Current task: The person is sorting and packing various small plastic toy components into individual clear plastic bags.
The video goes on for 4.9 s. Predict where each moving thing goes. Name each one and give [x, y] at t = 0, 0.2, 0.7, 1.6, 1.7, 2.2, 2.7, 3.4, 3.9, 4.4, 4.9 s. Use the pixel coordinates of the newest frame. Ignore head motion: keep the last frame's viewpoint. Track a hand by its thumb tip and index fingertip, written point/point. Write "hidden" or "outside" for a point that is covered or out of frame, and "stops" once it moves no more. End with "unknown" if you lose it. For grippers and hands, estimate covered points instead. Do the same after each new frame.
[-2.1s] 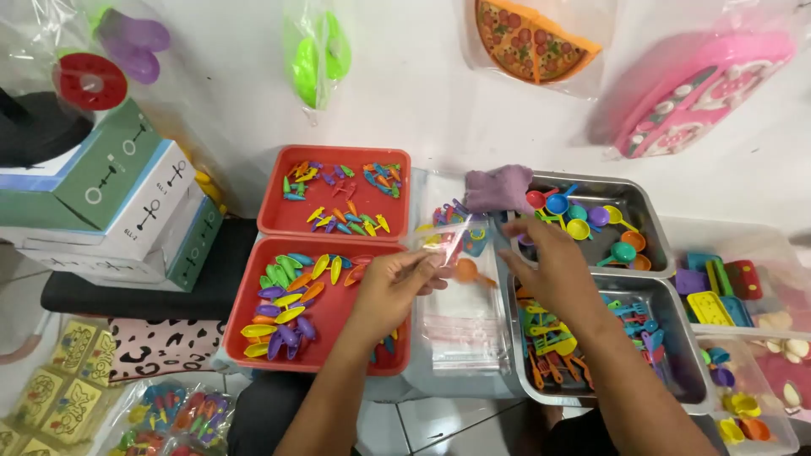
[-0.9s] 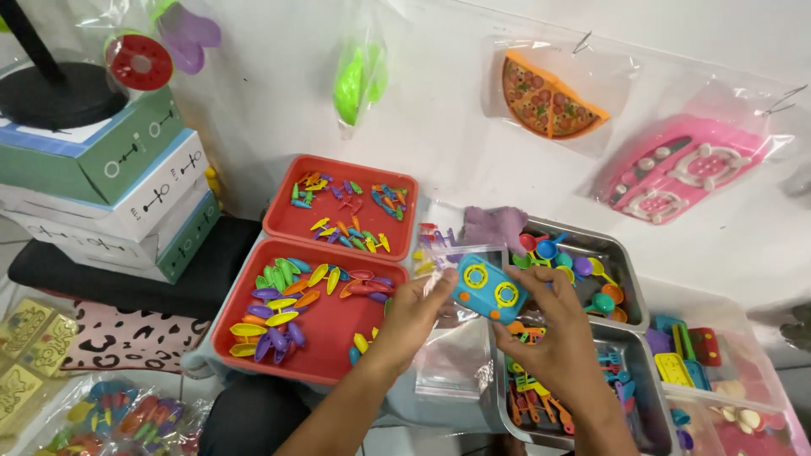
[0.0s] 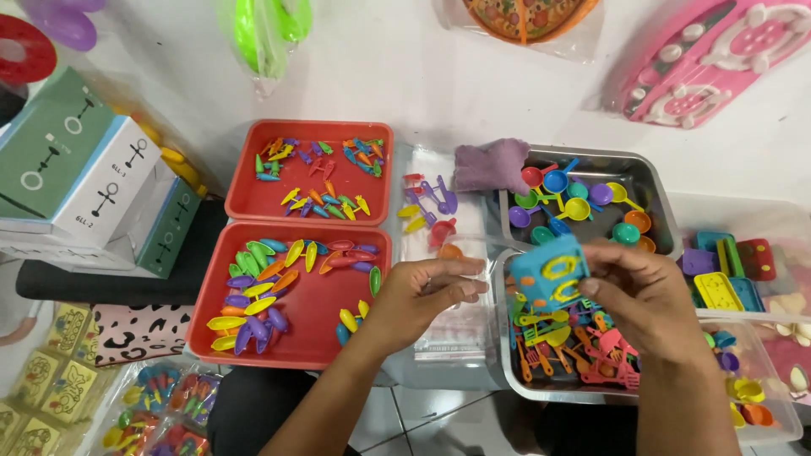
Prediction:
clear plastic bag: [463, 291] [480, 301] [479, 308] [481, 301] [480, 301] [488, 300] [492, 295] [485, 302] [492, 288] [495, 282] [493, 276]
blue toy stove: [549, 274] [542, 261] [510, 260] [516, 267] [511, 274] [522, 266] [518, 259] [506, 281] [495, 301] [495, 306] [487, 300]
left hand: [468, 294]/[480, 273] [482, 306]/[492, 287] [483, 302]/[494, 286] [478, 298]/[491, 296] [480, 299]/[494, 302] [482, 299]/[502, 293] [475, 295]/[493, 290] [483, 305]/[497, 293] [487, 307]/[490, 308] [499, 309]/[488, 318] [492, 296]/[488, 299]
right hand: [585, 291]/[578, 252] [569, 283]/[581, 243] [537, 277]/[549, 239] [548, 285]/[555, 257] [544, 293]/[551, 266] [554, 274]/[562, 254] [550, 272]/[556, 250] [535, 286]/[533, 264] [520, 288]/[509, 275] [488, 326]/[499, 251] [486, 320]/[497, 267]

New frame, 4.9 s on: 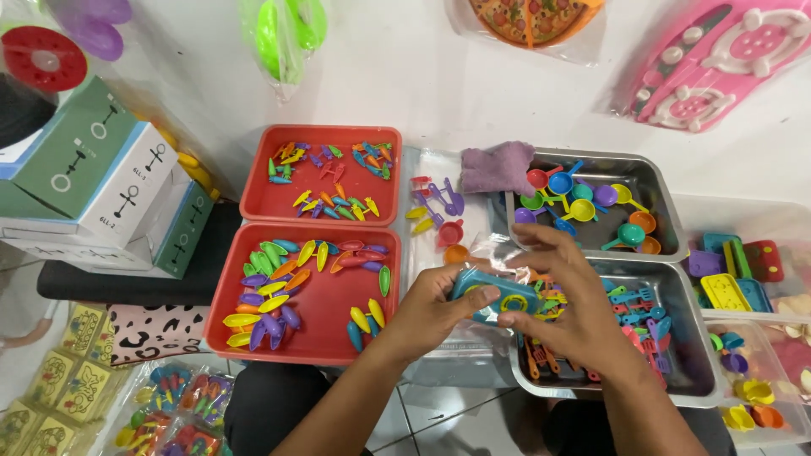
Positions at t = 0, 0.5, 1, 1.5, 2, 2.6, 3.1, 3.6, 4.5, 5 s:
clear plastic bag: [501, 272] [492, 263] [491, 261] [511, 253] [498, 253] [493, 255] [495, 265] [500, 261] [450, 283] [448, 304]
blue toy stove: [495, 296] [488, 291] [486, 296] [492, 295] [486, 299] [483, 298] [488, 309] [484, 310] [450, 362] [447, 380]
left hand: [501, 291]/[497, 295] [487, 277]/[499, 258] [477, 283]/[489, 274] [483, 279]/[493, 262] [477, 282]/[488, 271] [471, 269]/[483, 260] [478, 287]/[489, 279] [488, 305]/[492, 255] [440, 258]/[456, 249] [436, 259]/[452, 247]
right hand: [494, 316]/[504, 264] [518, 287]/[520, 268] [513, 295]/[513, 268] [523, 286]/[527, 285] [510, 295]/[516, 286] [513, 298]/[515, 283] [514, 291]/[519, 290] [525, 289]/[528, 278] [473, 326]/[466, 297] [479, 316]/[468, 302]

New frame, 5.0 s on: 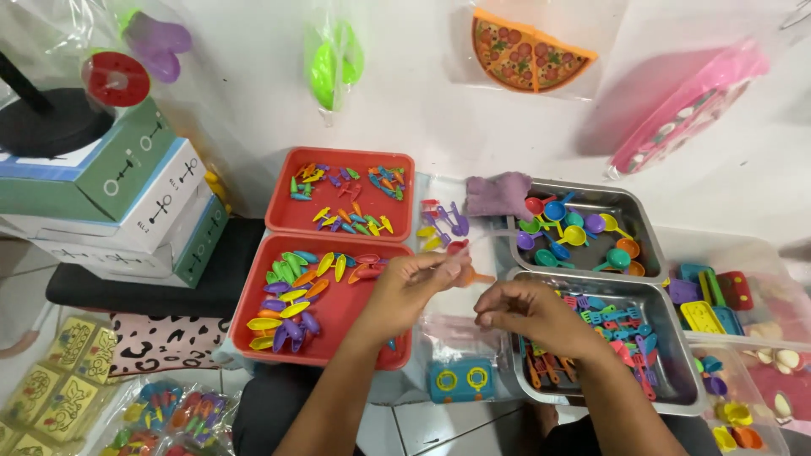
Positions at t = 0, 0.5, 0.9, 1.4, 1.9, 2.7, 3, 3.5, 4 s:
clear plastic bag: [461, 310] [460, 313] [455, 315] [451, 312] [461, 317] [475, 322] stops
blue toy stove: [460, 380] [450, 401] [446, 401] [448, 392] [457, 391] stops
purple toy utensil set: [449, 220] [447, 220] [441, 215] [509, 242] [484, 273] [544, 253] [539, 254] [535, 255] [518, 271]
left hand: [455, 267]/[468, 257] [464, 280]/[473, 273] [459, 278]/[468, 269] [437, 255]/[452, 250] [467, 274]/[467, 266] [491, 300]/[495, 278] [494, 309]/[500, 285] [493, 308]/[500, 285] [484, 309]/[491, 294]
right hand: [488, 323]/[478, 311] [458, 227]/[451, 204] [449, 223]/[444, 200] [512, 235]/[527, 203] [503, 307]/[495, 247] [565, 254]/[580, 235] [557, 255]/[575, 237] [554, 261]/[570, 242] [528, 269]/[541, 247]

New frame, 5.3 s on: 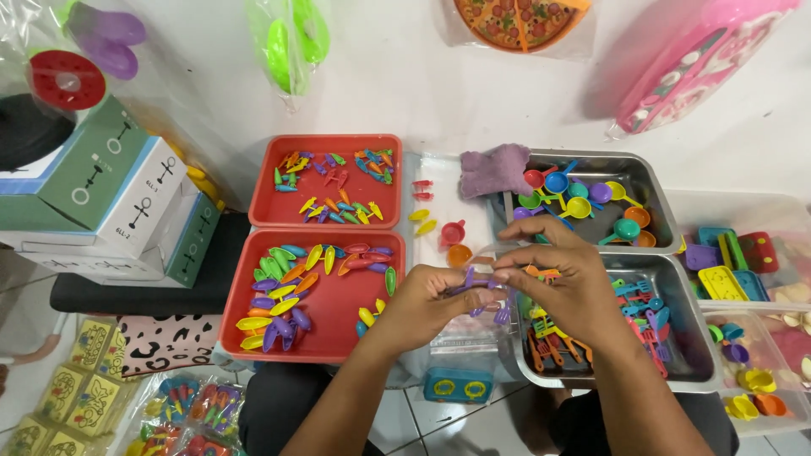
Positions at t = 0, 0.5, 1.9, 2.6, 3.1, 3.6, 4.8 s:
clear plastic bag: [469, 323] [468, 323] [526, 248] [517, 243] [529, 225] [523, 231] [522, 242]
blue toy stove: [457, 386] [455, 386] [493, 346] [489, 339] [495, 318] [494, 314] [489, 310]
purple toy utensil set: [487, 294] [485, 298] [510, 282] [507, 278] [507, 271] [500, 262] [496, 269]
left hand: [486, 296]/[495, 288] [486, 300]/[495, 293] [501, 323]/[512, 316] [500, 335]/[515, 308] [496, 333]/[497, 317] [490, 336]/[500, 303] [485, 332]/[497, 294]
right hand: [499, 270]/[493, 261] [496, 274]/[504, 228] [517, 269]/[511, 234] [515, 276]/[501, 250] [539, 243]/[533, 223] [533, 255]/[535, 236] [540, 273]/[536, 256]

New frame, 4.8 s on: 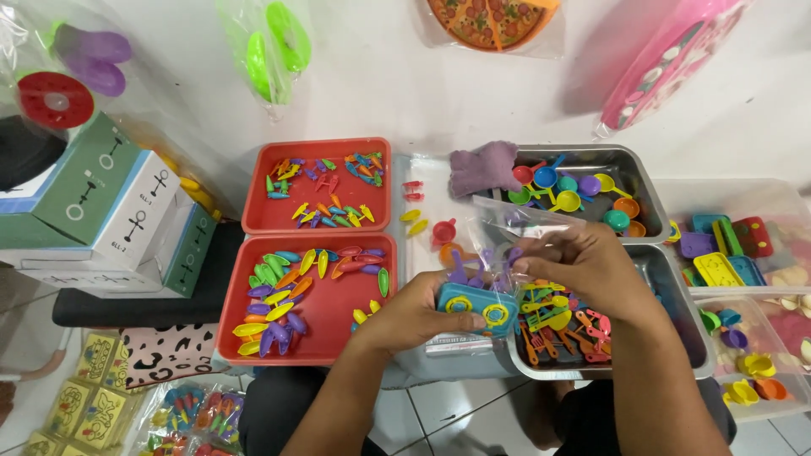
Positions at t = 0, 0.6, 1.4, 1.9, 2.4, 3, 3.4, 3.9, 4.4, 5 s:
clear plastic bag: [507, 241] [504, 221] [507, 234] [476, 236] [438, 273] [432, 273] [427, 284] [418, 289] [419, 294] [416, 301]
blue toy stove: [478, 309] [476, 303] [490, 293] [479, 294] [441, 354] [434, 349] [428, 355] [421, 361] stops
purple toy utensil set: [483, 269] [477, 266] [496, 267] [477, 274] [433, 332] [431, 324] [428, 328] [422, 335] stops
small red toy piece pair: [413, 191] [413, 191] [413, 191] [413, 191] [413, 191] [413, 191] [409, 193] [410, 198] [522, 179] [426, 241]
left hand: [474, 331]/[485, 293] [480, 324]/[489, 283] [480, 324]/[489, 288] [479, 325]/[484, 270] [420, 247]/[434, 225] [407, 240]/[407, 226] [408, 241]/[415, 229] [409, 246]/[418, 229] [421, 257]/[429, 236] [425, 265]/[432, 241]
right hand: [526, 271]/[522, 253] [515, 264]/[513, 249] [516, 253]/[511, 232] [502, 268]/[495, 264] [460, 337]/[449, 320] [479, 217]/[478, 199] [416, 210]/[410, 198] [416, 196]/[411, 188] [542, 180]/[541, 151] [445, 244]/[426, 229]

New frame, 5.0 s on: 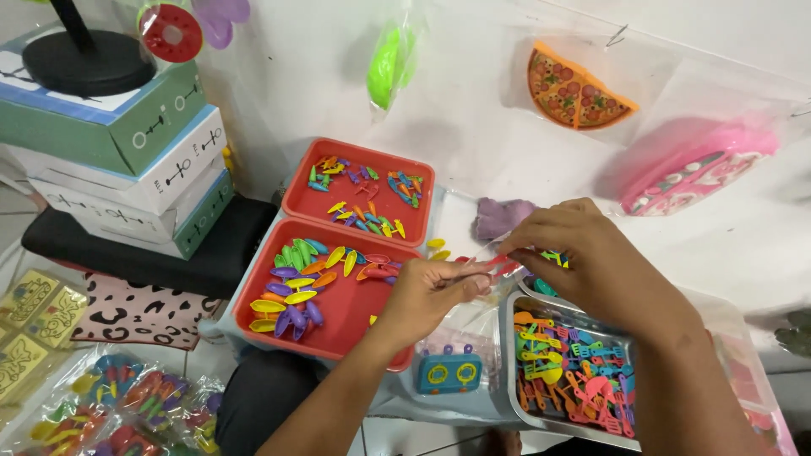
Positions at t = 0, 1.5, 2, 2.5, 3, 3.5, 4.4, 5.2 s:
clear plastic bag: [461, 317] [547, 286] [562, 272] [540, 266] [559, 272] [555, 275] [558, 289] [570, 269]
blue toy stove: [450, 374] [502, 339] [503, 357] [497, 352] [502, 329] [501, 325] [499, 325] [511, 328]
small red toy piece pair: [499, 263] [525, 303] [524, 303] [506, 317] [510, 306] [513, 294] [507, 302] [514, 296]
left hand: [482, 286]/[487, 267] [510, 354]/[525, 326] [512, 346]/[525, 331] [502, 336]/[512, 320] [506, 321]/[498, 319] [515, 317]/[500, 301] [512, 328]/[505, 307] [512, 325]/[508, 303]
right hand: [518, 270]/[504, 253] [556, 285]/[558, 273] [537, 297]/[534, 287] [512, 335]/[511, 310] [504, 323]/[504, 304] [513, 306]/[510, 290] [509, 315]/[509, 290] [527, 298]/[522, 293]

